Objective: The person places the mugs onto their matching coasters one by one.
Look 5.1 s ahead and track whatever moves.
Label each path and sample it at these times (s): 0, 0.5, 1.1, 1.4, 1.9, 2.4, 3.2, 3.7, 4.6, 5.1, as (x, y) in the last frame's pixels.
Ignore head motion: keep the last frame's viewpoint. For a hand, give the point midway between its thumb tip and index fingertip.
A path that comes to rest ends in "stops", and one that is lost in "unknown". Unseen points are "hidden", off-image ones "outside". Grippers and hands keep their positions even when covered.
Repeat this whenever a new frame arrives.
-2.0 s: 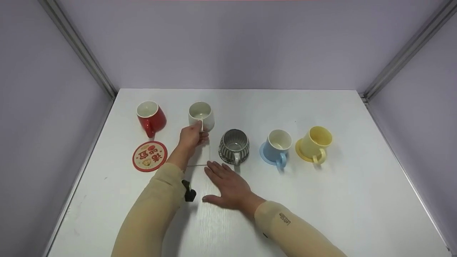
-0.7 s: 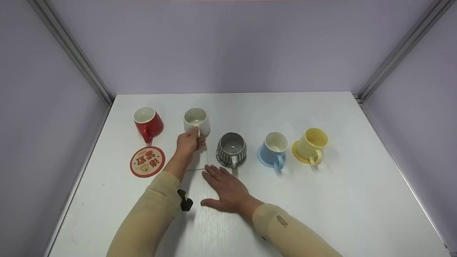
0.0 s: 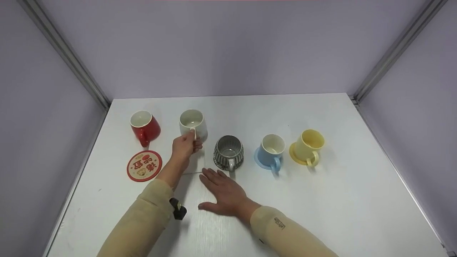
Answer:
white mug: (193, 124) (194, 124) (192, 127) (193, 129) (191, 136) (191, 141) (188, 148) stops
left hand: (195, 135) (195, 136) (195, 141) (195, 144) (193, 150) (192, 156) (190, 163) (189, 166) stops

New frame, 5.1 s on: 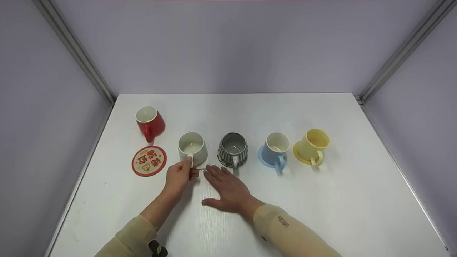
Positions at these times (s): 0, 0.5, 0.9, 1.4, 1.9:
left hand: (192, 163) (192, 163) (191, 164) (167, 152) (144, 134)

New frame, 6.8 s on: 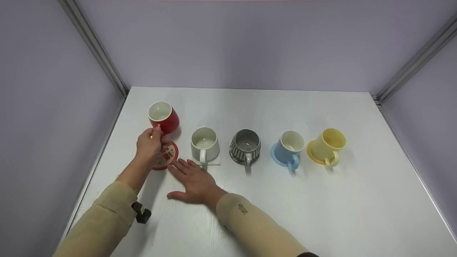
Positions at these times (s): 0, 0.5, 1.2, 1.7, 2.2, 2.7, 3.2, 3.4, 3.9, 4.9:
red mug: (164, 118) (162, 121) (162, 127) (161, 132) (158, 136) (156, 139) (156, 143) (157, 144) (159, 147) (158, 148)
left hand: (159, 129) (158, 134) (158, 141) (158, 145) (155, 149) (152, 152) (152, 156) (152, 157) stops

